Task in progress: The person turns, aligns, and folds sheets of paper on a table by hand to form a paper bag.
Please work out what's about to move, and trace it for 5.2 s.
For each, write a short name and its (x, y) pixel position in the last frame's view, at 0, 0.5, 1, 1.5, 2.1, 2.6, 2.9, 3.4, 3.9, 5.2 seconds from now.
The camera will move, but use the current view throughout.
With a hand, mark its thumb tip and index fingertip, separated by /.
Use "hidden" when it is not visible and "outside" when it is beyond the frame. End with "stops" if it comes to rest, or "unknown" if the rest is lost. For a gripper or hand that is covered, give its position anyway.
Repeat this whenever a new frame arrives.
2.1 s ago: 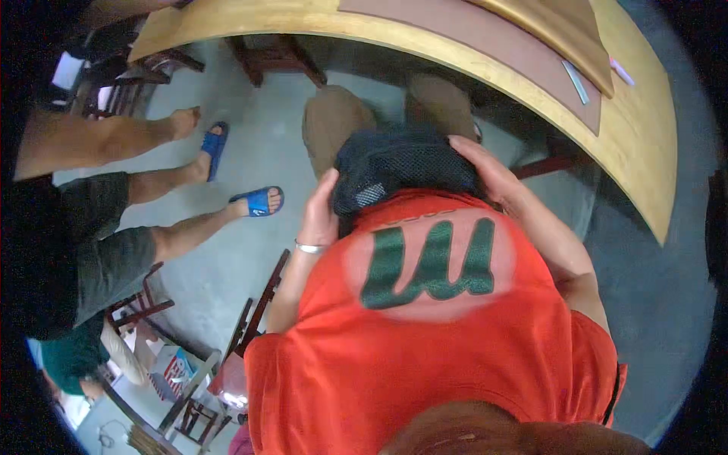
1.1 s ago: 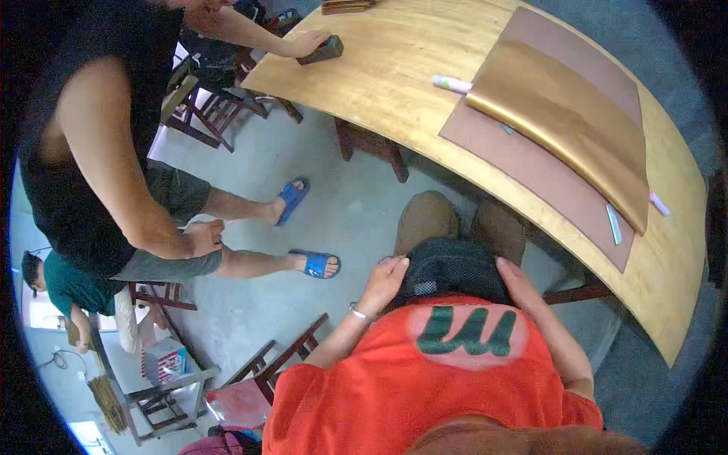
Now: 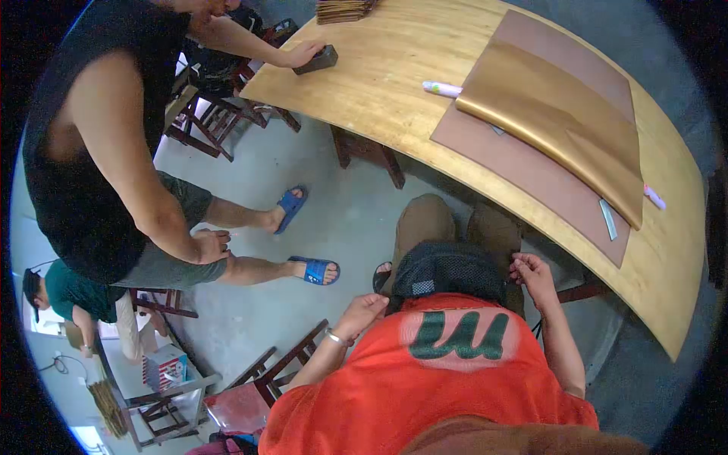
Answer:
left hand: (386, 298)/(387, 307) (390, 302)/(390, 309) (382, 295)/(386, 307) (380, 303)/(385, 303) (384, 292)/(390, 295) (403, 298)/(409, 302) (403, 299)/(407, 304) (411, 304)/(418, 305) (418, 296)/(423, 302) (427, 249)/(424, 232)
right hand: (517, 262)/(513, 257) (513, 263)/(512, 257) (511, 270)/(507, 263) (500, 277)/(502, 267) (486, 313)/(503, 281) (491, 324)/(510, 293) (491, 325)/(511, 291) (491, 322)/(509, 289) (502, 333)/(519, 304) (536, 258)/(531, 245)

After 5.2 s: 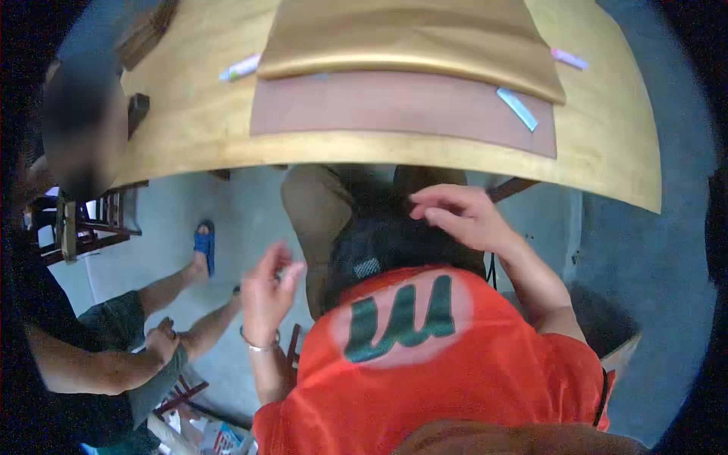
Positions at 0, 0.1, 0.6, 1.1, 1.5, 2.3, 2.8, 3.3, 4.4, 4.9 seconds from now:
gold paper sheet: (409, 34) (409, 34) (409, 34) (414, 42) (412, 54) (413, 48) (411, 51) (403, 40) (411, 49) (427, 58)
left hand: (298, 263)/(287, 245) (265, 218)/(255, 202) (244, 44)/(235, 39) outside outside unknown
right hand: (429, 211)/(415, 196) (462, 190)/(449, 175) (579, 72)/(578, 68) (528, 3)/(531, 1) outside outside outside outside outside outside

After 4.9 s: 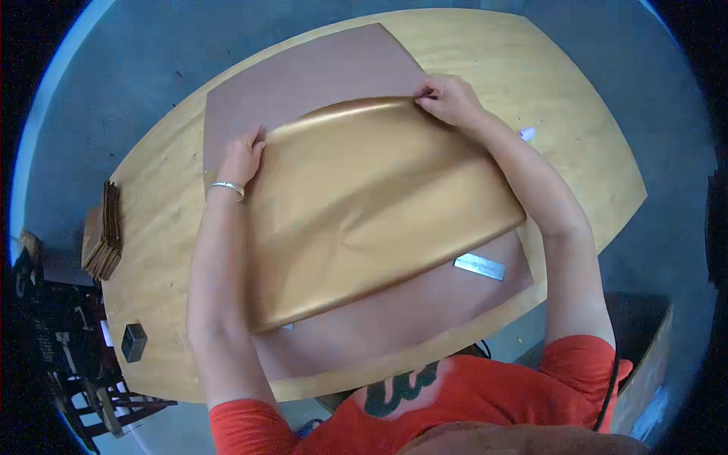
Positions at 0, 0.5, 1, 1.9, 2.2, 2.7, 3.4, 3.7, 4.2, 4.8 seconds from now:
gold paper sheet: (373, 209) (367, 218) (371, 200) (360, 157) (365, 149) (337, 161) (327, 176) (325, 175) (320, 171) (310, 177)
left hand: (261, 144)/(259, 125) (262, 144)/(263, 133) (266, 143)/(266, 131) (262, 134)/(262, 124) (261, 135)/(261, 123) (255, 132)/(256, 118) (253, 144)/(248, 141) (238, 150)/(238, 149) (213, 180)/(213, 177) (210, 167)/(210, 170)
right hand: (424, 99)/(422, 91) (417, 92)/(413, 70) (425, 90)/(424, 73) (424, 76)/(425, 71) (423, 72)/(420, 64) (424, 78)/(421, 70) (424, 77)/(426, 75) (429, 76)/(431, 74) (429, 75)/(429, 71) (362, 72)/(359, 52)

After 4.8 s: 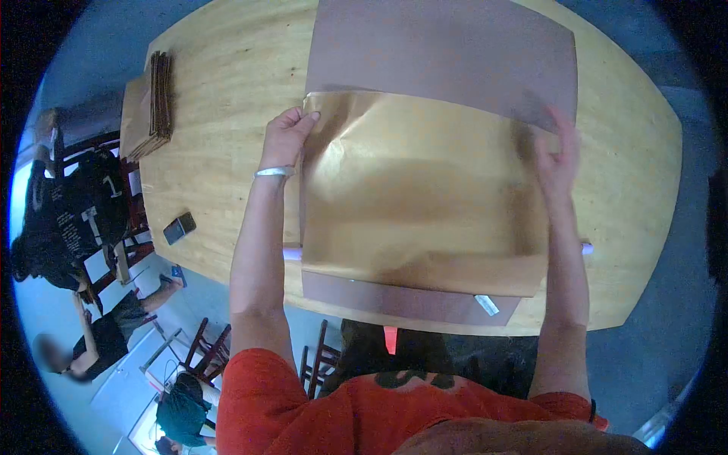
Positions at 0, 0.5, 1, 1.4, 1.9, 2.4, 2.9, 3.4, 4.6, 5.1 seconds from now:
gold paper sheet: (425, 196) (411, 201) (402, 198) (403, 197) (397, 191) (392, 193) (417, 202) (443, 203) (461, 206) (438, 199)
left hand: (318, 117)/(318, 120) (321, 122)/(315, 132) (306, 120)/(312, 117) (306, 110)/(310, 110) (301, 111)/(307, 111) (312, 117)/(315, 115) (311, 120)/(315, 115) (303, 133)/(307, 128) (281, 157)/(286, 151) (279, 159)/(281, 153)
right hand: (534, 131)/(547, 109) (332, 116)/(331, 101) (336, 112)/(336, 109) (327, 103)/(328, 99) (323, 103)/(324, 99) (327, 105)/(325, 98) (347, 113)/(348, 102) (402, 110)/(402, 98) (547, 153)/(551, 149) (552, 151)/(555, 147)

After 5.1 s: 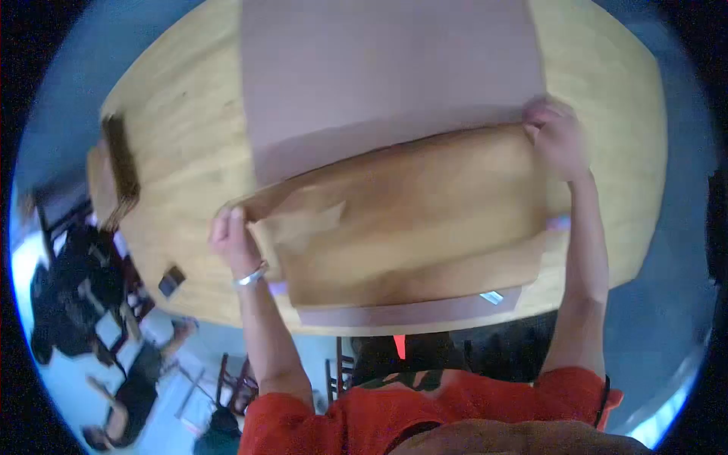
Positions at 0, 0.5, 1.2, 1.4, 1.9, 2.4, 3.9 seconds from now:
gold paper sheet: (409, 216) (449, 215) (454, 211) (454, 210) (457, 213) (456, 211) (457, 204)
left hand: (236, 210)/(237, 202) (230, 188)/(233, 179) (234, 168)/(239, 165) stops
right hand: (531, 128)/(534, 122) (549, 131)/(551, 116) (549, 132)/(559, 110) (550, 133)/(559, 110) (551, 136)/(553, 119) (549, 133)/(554, 114) (558, 126)/(561, 128)

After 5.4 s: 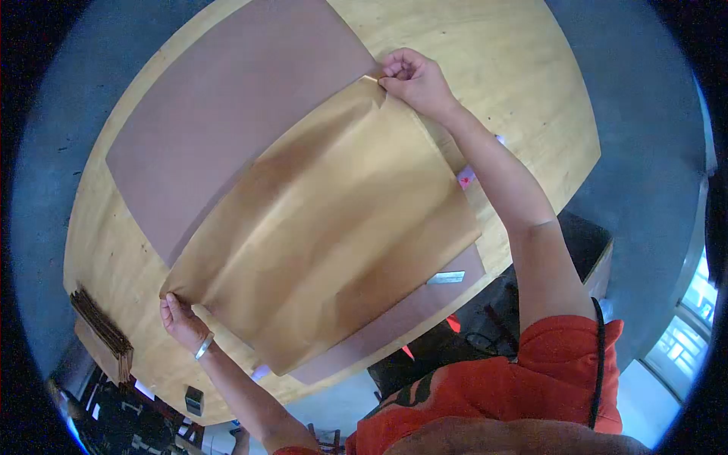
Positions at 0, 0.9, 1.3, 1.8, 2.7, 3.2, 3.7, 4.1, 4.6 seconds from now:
gold paper sheet: (336, 227) (354, 242) (321, 277) (298, 267) (301, 258) (306, 251) (288, 265) (237, 325) (231, 332)
left hand: (168, 296)/(170, 292) (223, 366)/(220, 348) (211, 354)/(210, 343) (167, 299)/(170, 294) (167, 275)/(170, 271) (172, 265)/(170, 263) (170, 265)/(174, 260) (167, 272)/(174, 269) (165, 286)/(173, 283)
right hand: (382, 80)/(381, 68) (385, 84)/(367, 77) (387, 82)/(382, 77) (391, 76)/(385, 65) (387, 76)/(386, 63) (379, 75)/(377, 66) (315, 156)/(303, 129) (227, 360)/(215, 364) (257, 349)/(253, 341)

